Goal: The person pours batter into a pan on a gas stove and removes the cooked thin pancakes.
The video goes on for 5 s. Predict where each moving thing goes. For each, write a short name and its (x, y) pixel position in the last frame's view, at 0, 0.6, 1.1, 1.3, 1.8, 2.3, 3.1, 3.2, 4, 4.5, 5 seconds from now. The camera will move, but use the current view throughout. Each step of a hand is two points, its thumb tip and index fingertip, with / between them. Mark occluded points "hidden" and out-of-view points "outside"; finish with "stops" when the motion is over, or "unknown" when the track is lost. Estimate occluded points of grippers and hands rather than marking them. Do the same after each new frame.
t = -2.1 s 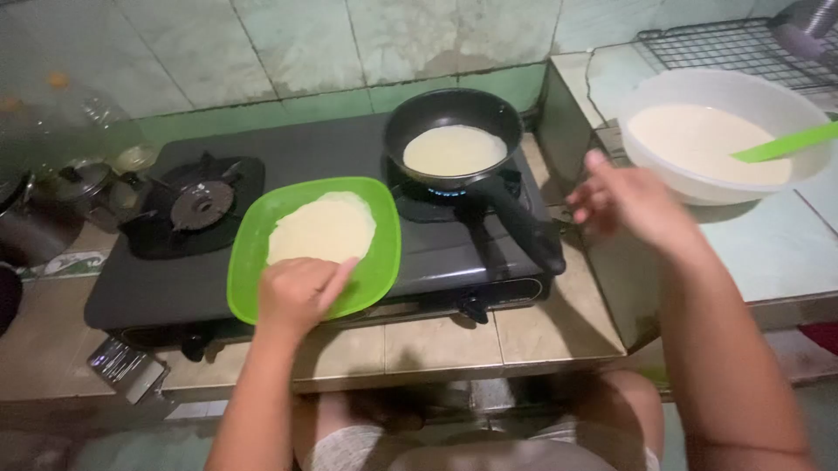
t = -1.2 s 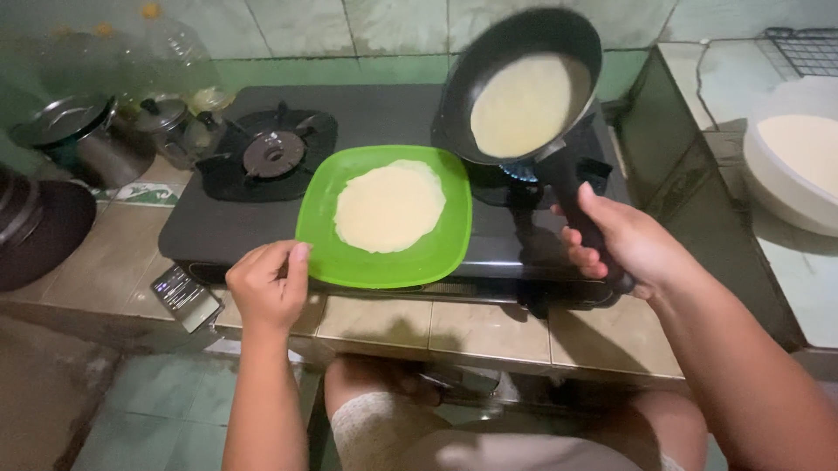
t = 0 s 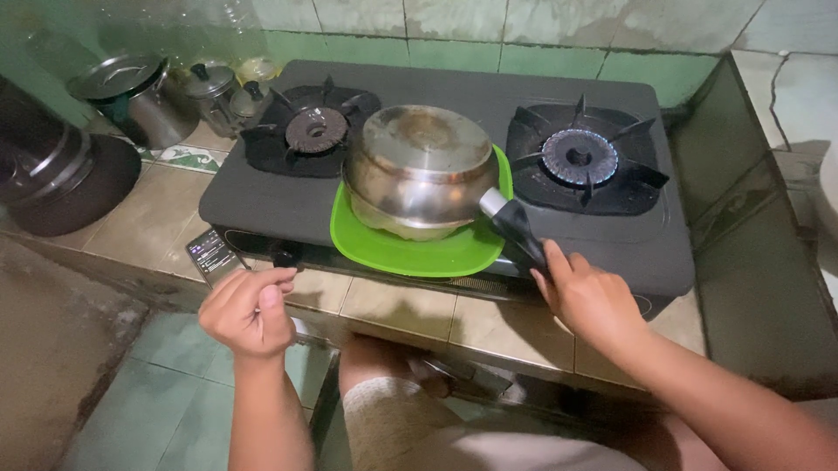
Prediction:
black frying pan: (426, 170) (560, 60) (616, 118) (616, 130) (610, 131) (619, 127) (676, 119) (676, 122) (695, 129) stops
left hand: (274, 275)/(286, 267) (381, 270)/(401, 285) (636, 193)/(654, 224) (651, 212)/(668, 230) (644, 218)/(661, 234) (613, 229)/(611, 232) (662, 234)/(655, 237) (661, 236)/(655, 239) stops
right hand: (538, 277)/(551, 243) (606, 212)/(588, 212) (624, 229)/(628, 248) (625, 227)/(627, 249) (655, 234)/(616, 252) outside outside outside outside outside outside

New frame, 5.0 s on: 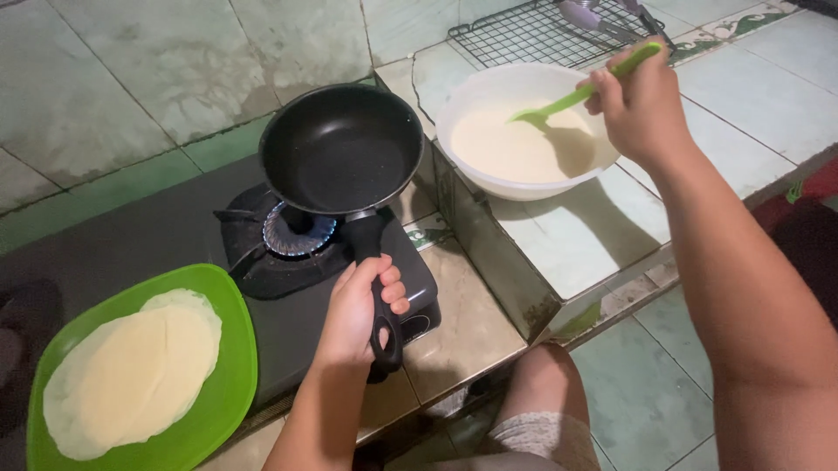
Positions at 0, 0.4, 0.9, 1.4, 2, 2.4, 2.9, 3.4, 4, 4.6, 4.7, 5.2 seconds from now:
black frying pan: (343, 161) (349, 162) (355, 150) (325, 120) (338, 115) (339, 116) (349, 122) (338, 121) (343, 139) (336, 139) (336, 140) (339, 148)
green plastic ladle: (583, 94) (598, 125) (575, 107) (562, 102) (608, 105) (559, 96) (588, 99) (599, 81) (594, 94) (602, 78) (599, 81) (595, 54)
left hand: (382, 259)/(380, 265) (383, 260)/(384, 262) (383, 251)/(377, 259) (362, 213)/(359, 222) (364, 222)/(354, 226) (368, 226)/(356, 231) (373, 231)/(363, 233) (370, 233)/(359, 237) (370, 242)/(361, 244) (366, 247)/(356, 246) (364, 247)/(355, 248) (361, 254)/(355, 256)
right hand: (602, 70)/(623, 66) (628, 93)/(643, 85) (598, 79)/(614, 67) (588, 80)/(605, 69) (637, 69)/(655, 61) (578, 70)/(594, 59) (612, 63)/(631, 57) (651, 50)/(661, 47) (654, 49)/(669, 41) (676, 29)/(686, 23) (670, 35)/(684, 26) (672, 12)/outside

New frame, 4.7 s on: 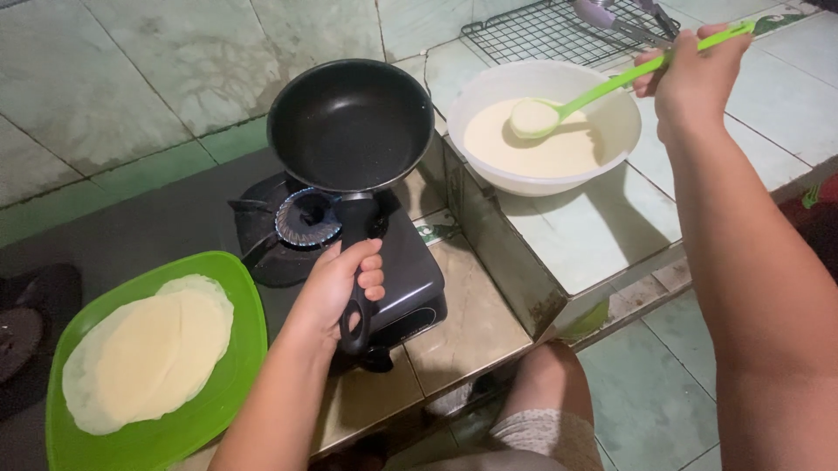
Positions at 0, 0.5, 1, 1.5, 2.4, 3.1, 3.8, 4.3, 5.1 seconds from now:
black frying pan: (351, 137) (354, 145) (356, 150) (359, 154) (360, 160) (336, 138) (327, 127) (347, 132) (341, 116)
green plastic ladle: (614, 84) (611, 56) (606, 45) (607, 42) (453, 57) (359, 58) (396, 63) (389, 60) (368, 21)
left hand: (376, 244)/(367, 244) (373, 250)/(367, 253) (373, 251)/(366, 253) (375, 253)/(369, 256) (373, 254)/(368, 259) (355, 257)/(350, 265) (345, 217)/(333, 234) (359, 179)/(352, 196) (381, 222)/(380, 229)
right hand: (688, 38)/(702, 29) (690, 15)/outside outside outside outside (380, 35)/(383, 29) (414, 38)/(422, 31) (399, 50)/(401, 31) (392, 7)/outside

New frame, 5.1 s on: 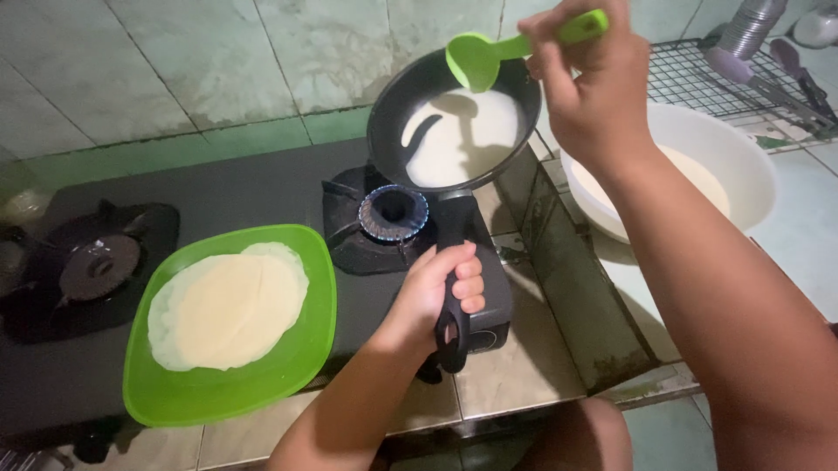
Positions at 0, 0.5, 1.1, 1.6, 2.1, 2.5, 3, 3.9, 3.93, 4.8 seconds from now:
black frying pan: (453, 131) (410, 128) (429, 129) (430, 135) (423, 138) (412, 121) (403, 95) (414, 150) (415, 153) (437, 176)
green plastic ladle: (519, 46) (496, 62) (480, 57) (478, 49) (459, 76) (447, 63) (443, 35) (670, 75) (688, 86) (727, 116)
left hand: (465, 245)/(462, 252) (425, 225)/(412, 244) (412, 157)/(405, 170) (469, 191)/(468, 219) (428, 249)/(416, 260) (411, 261)/(408, 267) (411, 264)/(410, 265) (365, 241)/(353, 256) (366, 243)/(355, 256) (386, 271)/(376, 281)
right hand: (549, 35)/(557, 15) (524, 35)/(531, 36) (489, 46)/(488, 31) (495, 41)/(489, 30) (475, 70)/(490, 62) (465, 69)/(486, 71) (479, 48)/(491, 38) (766, 67)/(743, 72) (776, 70)/(751, 76) (822, 53)/(788, 78)

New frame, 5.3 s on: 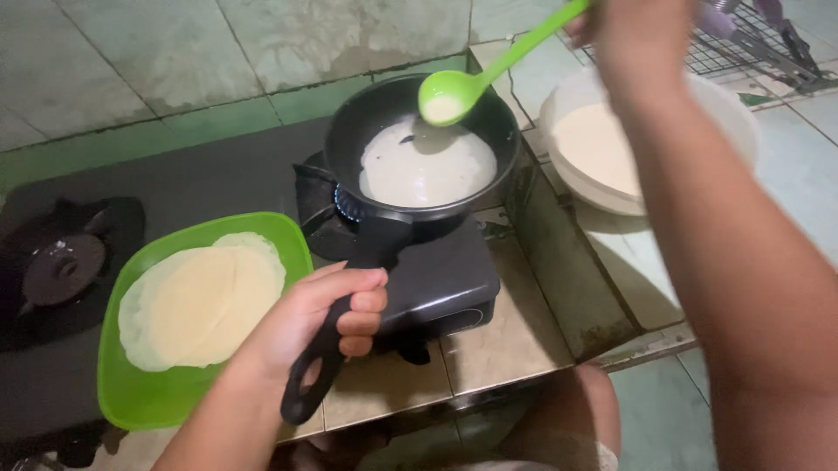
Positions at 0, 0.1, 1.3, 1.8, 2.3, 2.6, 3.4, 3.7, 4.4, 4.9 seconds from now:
black frying pan: (419, 157) (422, 157) (400, 129) (384, 92) (351, 82) (353, 112) (368, 155) (370, 157) (372, 154) (367, 160)
green plastic ladle: (516, 51) (484, 57) hidden hidden hidden (479, 36) (729, 108) (738, 115) (715, 118) (737, 128)
left hand: (374, 271)/(366, 283) (375, 276)/(364, 286) (376, 292)/(372, 295) (384, 285)/(383, 279) (380, 253)/(372, 256) (373, 242)/(365, 249) (386, 246)/(383, 256) (392, 247)/(388, 259) (403, 244)/(401, 258) (396, 242)/(398, 255)

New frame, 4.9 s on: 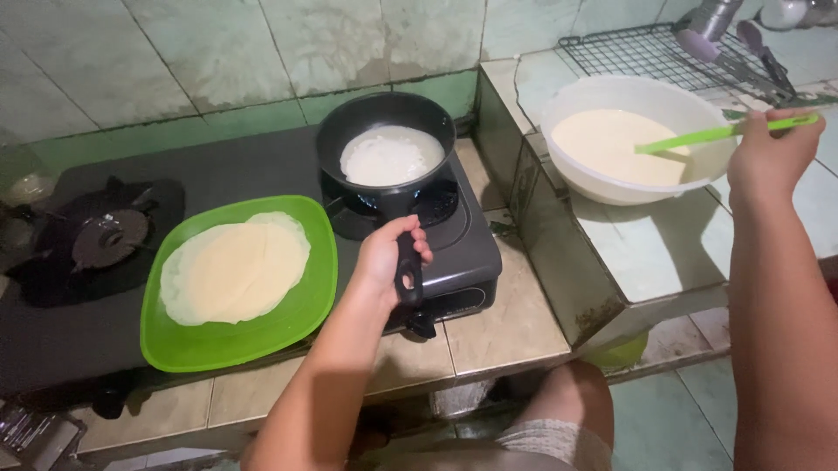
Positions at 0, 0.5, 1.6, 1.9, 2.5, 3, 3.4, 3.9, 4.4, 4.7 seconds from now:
black frying pan: (388, 152) (391, 147) (364, 148) stops
thin pale cooked pancake: (225, 273) (225, 273) (225, 276) (231, 275) (239, 274) (235, 273) (218, 270) (215, 267) (194, 263) (165, 251)
left hand: (412, 217)/(413, 228) (408, 208)/(425, 219) (155, 269)/(157, 268) (163, 263)/(162, 260) (157, 258)/(158, 251) (163, 257)/(165, 252) (155, 251)/(159, 249) (151, 257)/(141, 241) (123, 257)/(112, 253) (79, 255)/(74, 250)
right hand: (754, 123)/(777, 117) (753, 112)/(767, 106) (196, 231)/(195, 221) (218, 220)/(223, 217) (219, 226)/(221, 221) (219, 225)/(221, 222) (193, 220)/(191, 219) (177, 221)/(169, 212) (163, 219)/(156, 207) (150, 209)/(146, 197)

